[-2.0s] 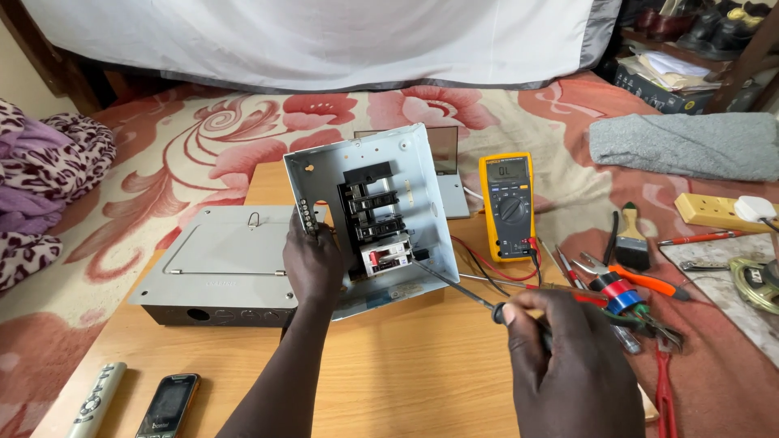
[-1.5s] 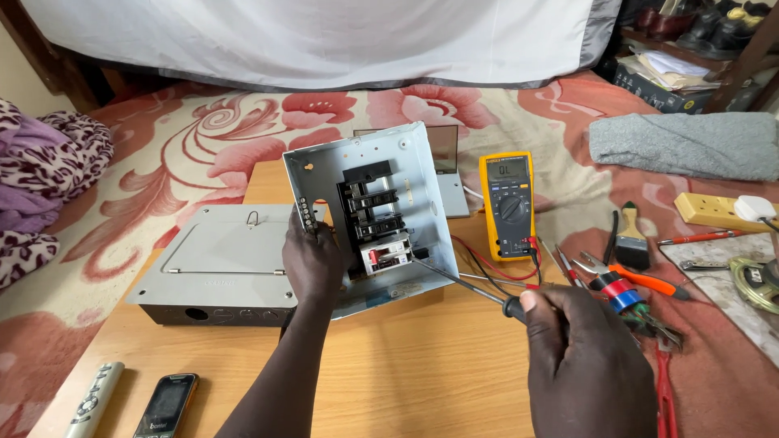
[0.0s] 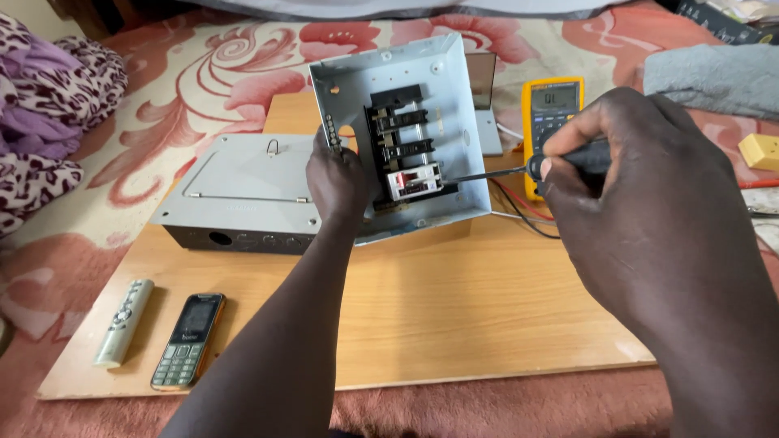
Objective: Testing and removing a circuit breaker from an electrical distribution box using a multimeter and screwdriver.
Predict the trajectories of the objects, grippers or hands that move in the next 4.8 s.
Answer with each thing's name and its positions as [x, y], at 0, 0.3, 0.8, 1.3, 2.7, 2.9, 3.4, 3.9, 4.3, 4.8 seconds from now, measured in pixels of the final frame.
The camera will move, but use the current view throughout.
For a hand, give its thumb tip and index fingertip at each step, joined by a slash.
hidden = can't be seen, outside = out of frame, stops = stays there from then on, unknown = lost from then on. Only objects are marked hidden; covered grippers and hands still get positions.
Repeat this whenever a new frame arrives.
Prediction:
black-handled screwdriver: [538, 168] [546, 189] [559, 185] [544, 182] [537, 178] [547, 191] [553, 195] [579, 166] [553, 170] [540, 179]
right hand: [566, 174]/[563, 157] [578, 145]/[604, 171] [577, 139]/[601, 165] [553, 162]/[616, 138] [581, 200]/[576, 147] [585, 143]/[585, 190] [588, 159]/[592, 182] [613, 150]/[645, 139] [579, 154]/[605, 150] [550, 176]/[582, 169]

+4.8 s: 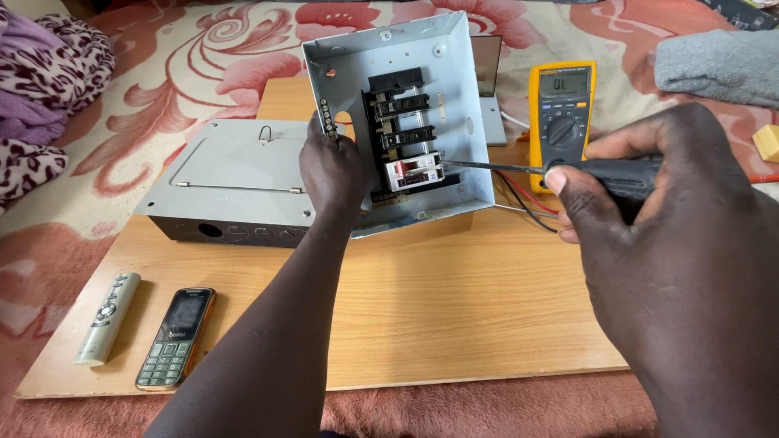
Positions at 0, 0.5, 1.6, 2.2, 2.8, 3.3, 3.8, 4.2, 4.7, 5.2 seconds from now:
black-handled screwdriver: [553, 172] [542, 171] [555, 175] [566, 190] [567, 173] [556, 169] [558, 173] [562, 188] [551, 170] [549, 179]
right hand: [565, 168]/[602, 160] [558, 185]/[568, 164] [583, 139]/[600, 185] [612, 151]/[605, 202] [625, 119]/[624, 188] [581, 161]/[606, 141] [579, 186]/[583, 161] [589, 143]/[594, 192] [560, 156]/[594, 140] [569, 190]/[588, 167]

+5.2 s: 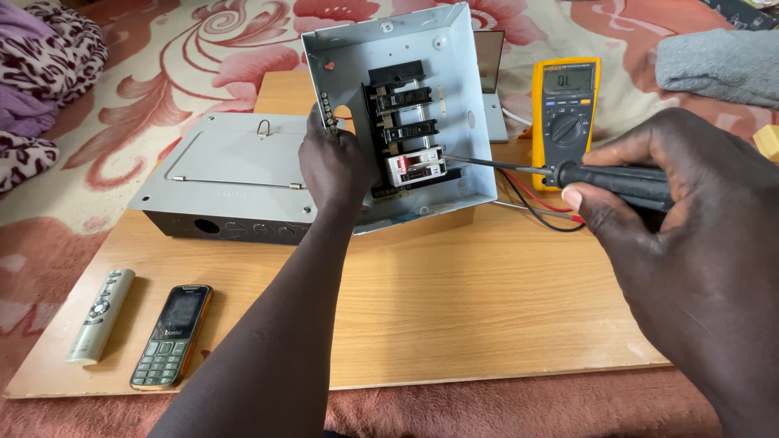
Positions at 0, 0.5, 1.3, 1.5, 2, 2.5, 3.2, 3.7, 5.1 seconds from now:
black-handled screwdriver: [560, 174] [664, 150] [531, 247] [518, 248] [473, 251] stops
left hand: [332, 144]/[336, 114] [335, 143]/[331, 106] [340, 142]/[332, 106] [338, 142]/[335, 103] [339, 130]/[323, 103] [341, 129]/[323, 100] [342, 129]/[325, 97] [340, 130]/[324, 96] [343, 137]/[335, 107]
right hand: [580, 185]/[601, 163] [700, 142]/[682, 143] [533, 249]/[549, 244] [480, 194]/[515, 173] [392, 183]/[449, 149] [389, 188]/[447, 150] [389, 190]/[447, 153] [455, 138]/[448, 154] [518, 186]/[521, 176]

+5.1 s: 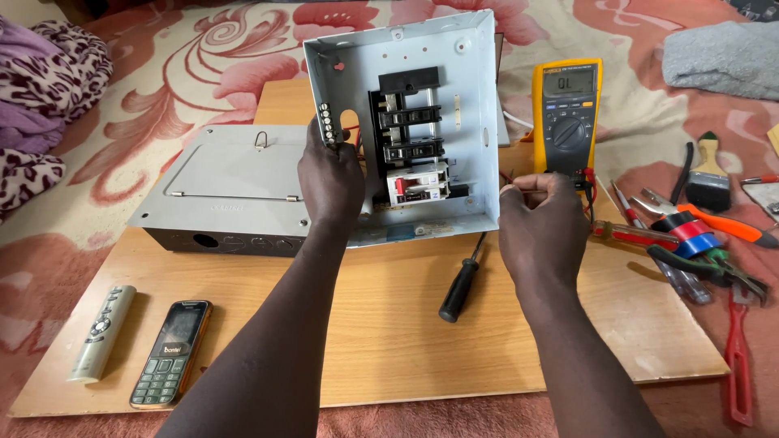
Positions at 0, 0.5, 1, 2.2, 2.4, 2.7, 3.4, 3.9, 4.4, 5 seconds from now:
left hand: [337, 148]/[328, 118] [339, 148]/[326, 117] [333, 147]/[320, 113] [347, 140]/[341, 123] [390, 146]/[325, 116] [483, 195]/[386, 146] [455, 191]/[384, 169] [448, 191]/[388, 168] [460, 181]/[375, 158] [444, 181]/[381, 159]
right hand: [516, 195]/[519, 184] [466, 154]/[465, 145] [450, 161]/[442, 154] [481, 170]/[490, 163] [489, 170]/[492, 164] [491, 175]/[482, 170] [489, 179]/[492, 171] [487, 179]/[489, 165] [486, 175]/[483, 167] [485, 176]/[491, 158]

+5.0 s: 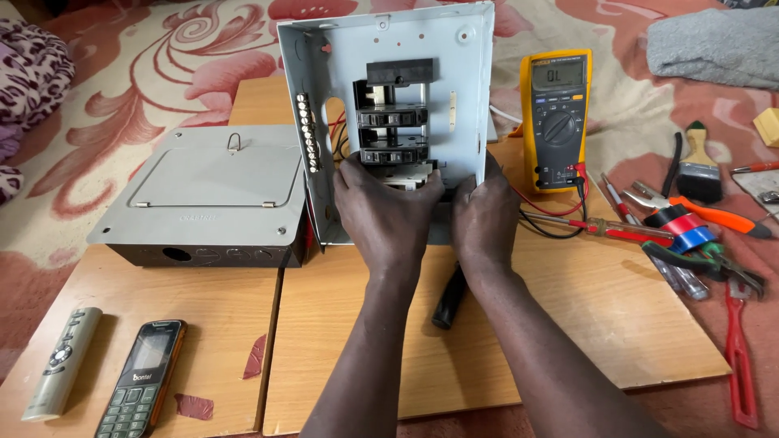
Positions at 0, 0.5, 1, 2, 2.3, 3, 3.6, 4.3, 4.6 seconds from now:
open grey metal distribution box: [389, 124] [390, 125] [386, 128] [383, 137] stops
left hand: [429, 182]/[361, 160] [431, 177]/[366, 159] [343, 159]/[358, 182] [290, 139]/[287, 124] [298, 132]/[279, 110] [300, 146]/[297, 113] stops
right hand: [472, 174]/[478, 155] [473, 175]/[478, 153] [472, 173]/[477, 156] [467, 171]/[468, 162] [458, 176]/[475, 145] [382, 217]/[435, 178] [386, 210]/[435, 183] stops

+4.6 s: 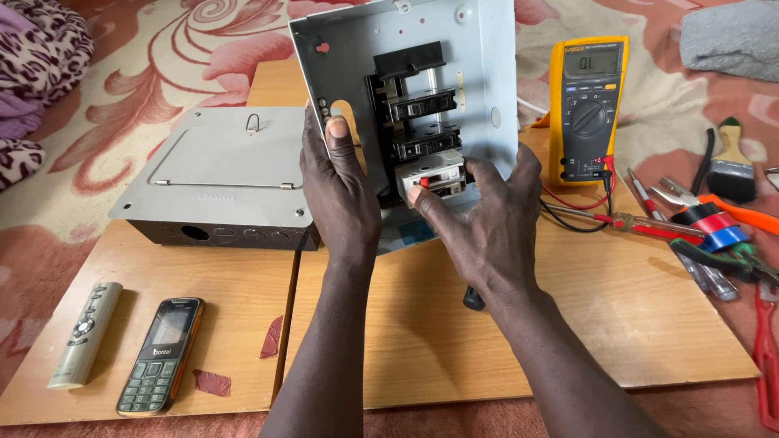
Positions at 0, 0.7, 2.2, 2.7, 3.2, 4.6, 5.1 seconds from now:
left hand: [331, 124]/[323, 94] [332, 124]/[323, 92] [373, 123]/[335, 129] [377, 126]/[330, 126] [379, 128]/[332, 129] [355, 156]/[345, 156] [359, 146]/[352, 150]
right hand: [414, 196]/[463, 167] [416, 198]/[460, 164] [392, 183]/[468, 146] [391, 177]/[460, 141] [397, 180]/[459, 141] [415, 179]/[468, 143] [488, 164]/[500, 145]

